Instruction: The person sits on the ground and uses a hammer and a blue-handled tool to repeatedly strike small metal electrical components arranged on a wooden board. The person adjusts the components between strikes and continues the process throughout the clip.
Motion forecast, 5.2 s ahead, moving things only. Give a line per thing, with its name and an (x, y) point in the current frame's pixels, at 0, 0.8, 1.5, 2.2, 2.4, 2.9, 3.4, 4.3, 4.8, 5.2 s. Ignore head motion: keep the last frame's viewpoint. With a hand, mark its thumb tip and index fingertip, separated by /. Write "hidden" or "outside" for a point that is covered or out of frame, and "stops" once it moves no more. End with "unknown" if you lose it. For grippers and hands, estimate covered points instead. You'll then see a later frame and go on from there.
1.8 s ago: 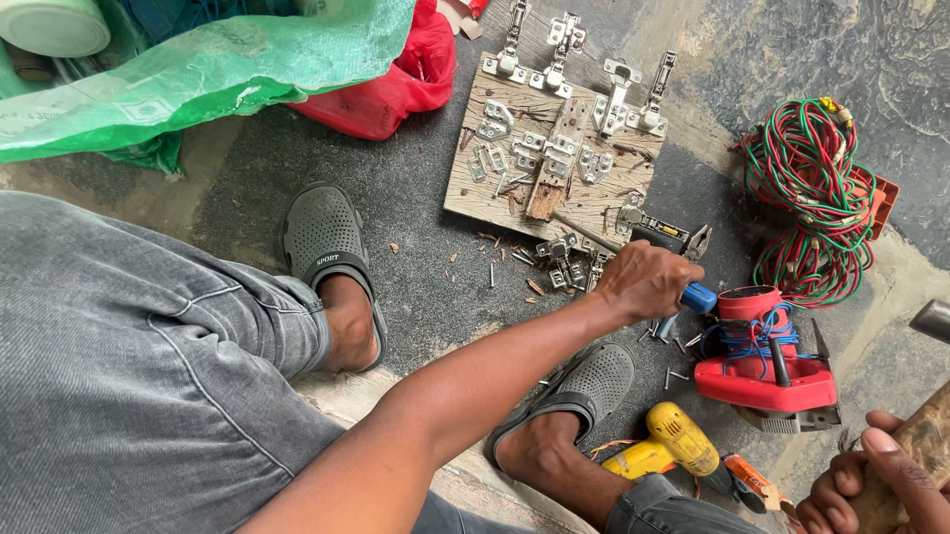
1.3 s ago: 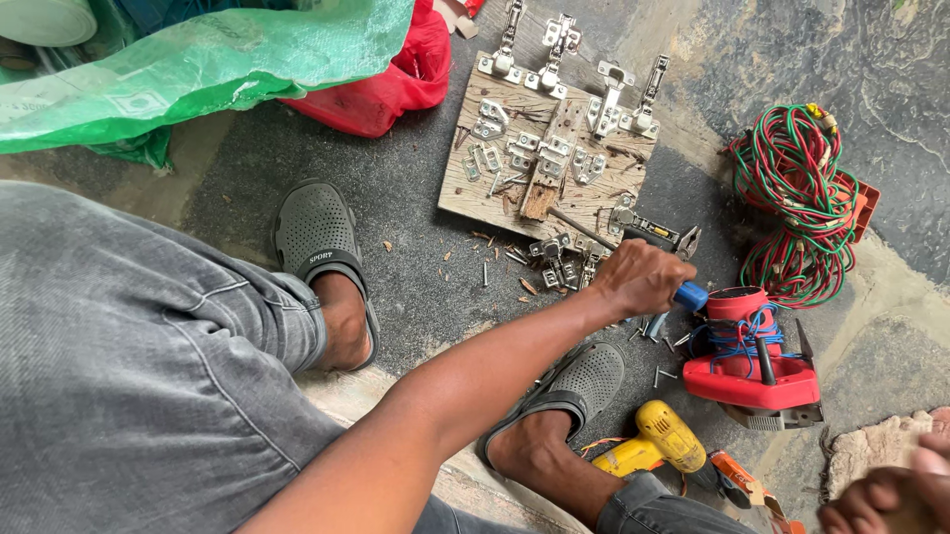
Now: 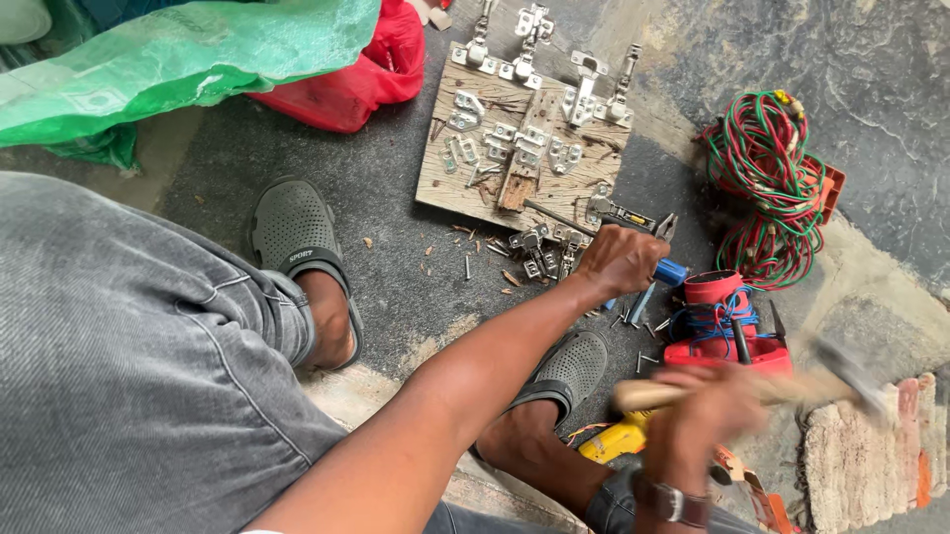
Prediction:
hammer with wooden handle: (764, 390) (717, 386) (669, 368) (691, 358) (696, 358) (676, 355) (660, 346) (671, 348) (765, 415) outside
blue-handled screwdriver: (620, 246) (611, 265) (592, 256) (619, 235) (608, 240) (602, 241) (599, 237) (618, 238) (491, 170) (502, 172)
left hand: (650, 249)/(638, 266) (632, 271)/(635, 269) (611, 260)/(614, 262) (655, 257)/(653, 260) (640, 261)/(640, 260) (639, 262)/(637, 261) (625, 254)/(621, 263) (617, 256)/(611, 252) (511, 178)/(491, 149) (505, 189)/(495, 161)
right hand: (718, 359)/(706, 358) (674, 344)/(673, 352) (637, 342)/(641, 347) (670, 342)/(677, 346) (681, 344)/(687, 348) (661, 348)/(663, 346) (640, 341)/(644, 346) (647, 340)/(650, 344) (753, 394)/(752, 384) (906, 443)/(906, 416)

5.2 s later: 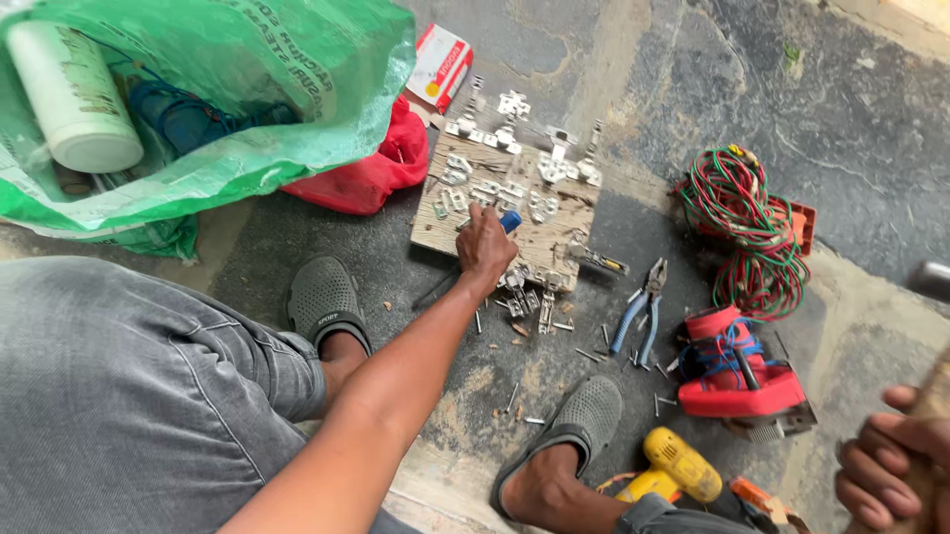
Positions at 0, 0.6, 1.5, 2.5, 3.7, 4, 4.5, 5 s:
hammer with wooden handle: (932, 400) outside outside outside outside outside outside (936, 402)
blue-handled screwdriver: (499, 228) (525, 265) (516, 202) (541, 242) (553, 254) (532, 231) (558, 242) (469, 238)
left hand: (503, 242)/(491, 220) (528, 270)/(517, 245) (553, 185)/(547, 197) (584, 248)/(546, 254) (572, 256)/(571, 235) (558, 245)/(550, 218) (568, 261)/(565, 222) (482, 251)/(475, 257)
right hand: (898, 418)/(887, 390) (926, 435)/(916, 405) outside outside outside outside outside (924, 416)/(899, 412)

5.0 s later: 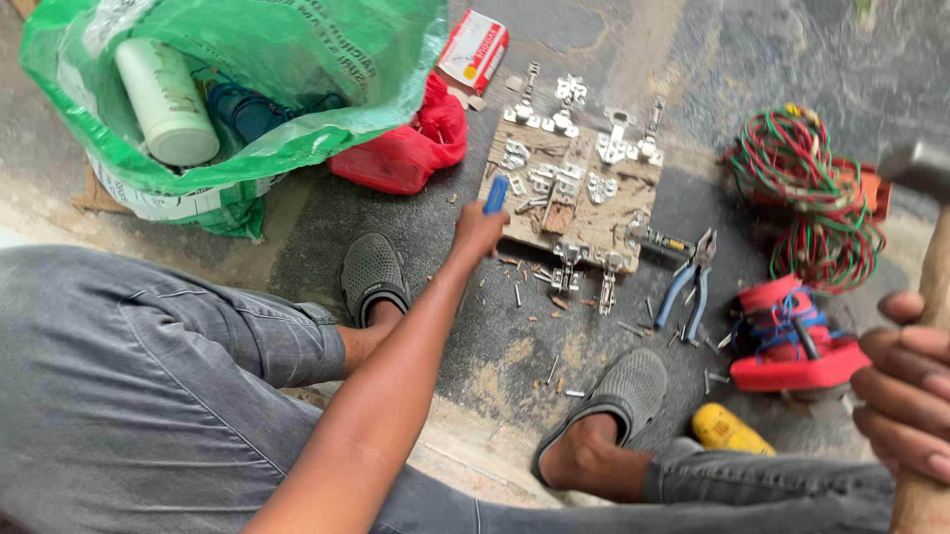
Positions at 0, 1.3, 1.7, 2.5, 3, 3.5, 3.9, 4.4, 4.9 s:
hammer with wooden handle: (935, 297) (594, 343) (606, 345) (717, 241) (935, 245) (832, 263) (810, 271) (801, 262) (799, 261)
blue-handled screwdriver: (494, 205) (583, 369) (599, 379) (617, 389) (616, 176) (584, 128) (591, 144) (582, 142) (577, 139)
left hand: (507, 216)/(502, 222) (630, 409)/(618, 407) (631, 409)/(611, 409) (642, 412)/(630, 396) (654, 180)/(628, 183) (610, 141)/(599, 133) (606, 163)/(600, 142) (603, 153)/(584, 129) (604, 151)/(578, 128)
right hand: (929, 315)/(892, 308) (622, 387)/(602, 383) (606, 381)/(615, 382) (691, 323)/(718, 286) (835, 346)/(850, 327) (767, 358)/(774, 339) (749, 357)/(758, 331) stops

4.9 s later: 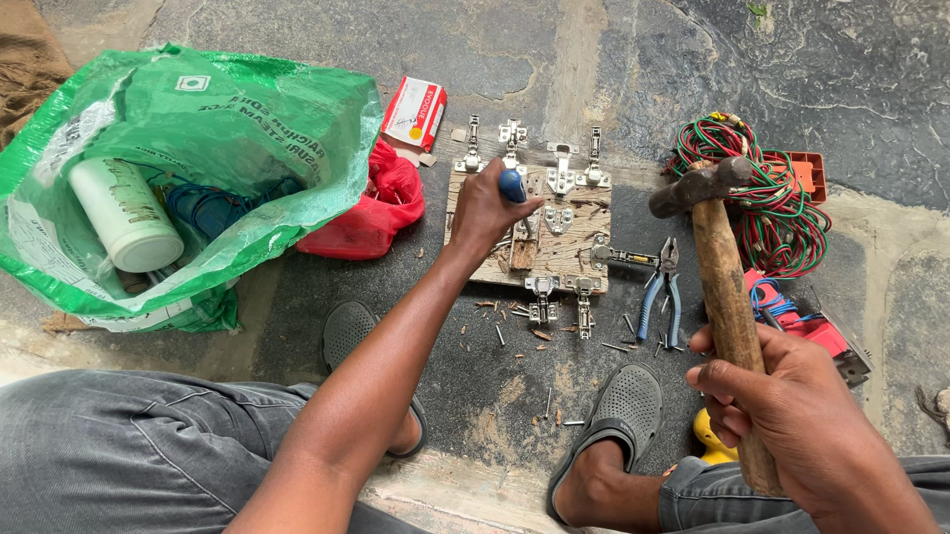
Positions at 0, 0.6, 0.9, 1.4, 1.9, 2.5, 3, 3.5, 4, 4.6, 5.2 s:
hammer with wooden handle: (723, 285) (729, 283) (726, 282) (719, 283) (715, 284) (667, 279) (703, 154) (618, 195) (604, 217) (610, 218) (696, 166)
blue-handled screwdriver: (515, 193) (523, 192) (523, 193) (523, 194) (523, 196) (545, 198) (541, 197) (543, 195) (546, 199) (550, 199) (554, 196)
left hand: (542, 200)/(514, 183) (543, 210)/(529, 192) (545, 208)/(532, 188) (544, 209)/(532, 194) (544, 210)/(532, 192) (558, 217)/(554, 197) (555, 213)/(552, 195) (556, 214)/(552, 189) (557, 216)/(557, 195) (561, 214)/(557, 201) (569, 210)/(564, 199)
right hand: (695, 378)/(700, 353) (701, 376)/(700, 352) (700, 376)/(699, 351) (692, 376)/(695, 352) (687, 372)/(688, 354) (653, 346)/(666, 348) (649, 220)/(672, 217) (610, 246)/(635, 253) (601, 262)/(635, 276) (604, 268)/(640, 270) (645, 240)/(667, 235)

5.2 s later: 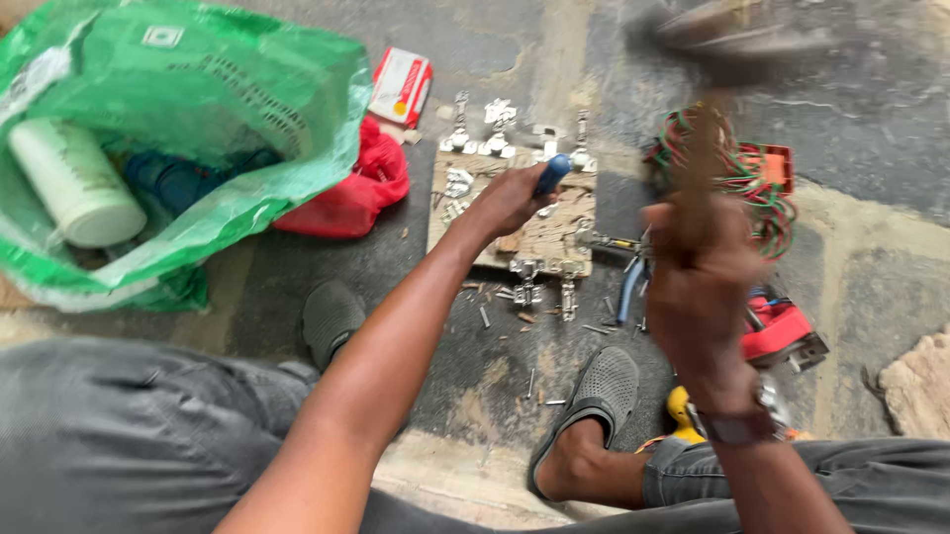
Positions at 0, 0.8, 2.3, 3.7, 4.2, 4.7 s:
hammer with wooden handle: (702, 148) (823, 157) (684, 186) (665, 171) (598, 224) (726, 192)
blue-handled screwdriver: (546, 182) (538, 176) (503, 174) (527, 181) (502, 199) (502, 176)
left hand: (561, 197)/(555, 186) (545, 189)/(542, 179) (524, 188)/(518, 179) (533, 202)/(530, 179) (530, 204)/(528, 183) (521, 198)/(522, 183)
right hand: (651, 223)/(671, 218) (665, 220)/(677, 222) (654, 232)/(667, 254) (631, 246)/(639, 241) (599, 250)/(615, 254) (684, 225)/(693, 252)

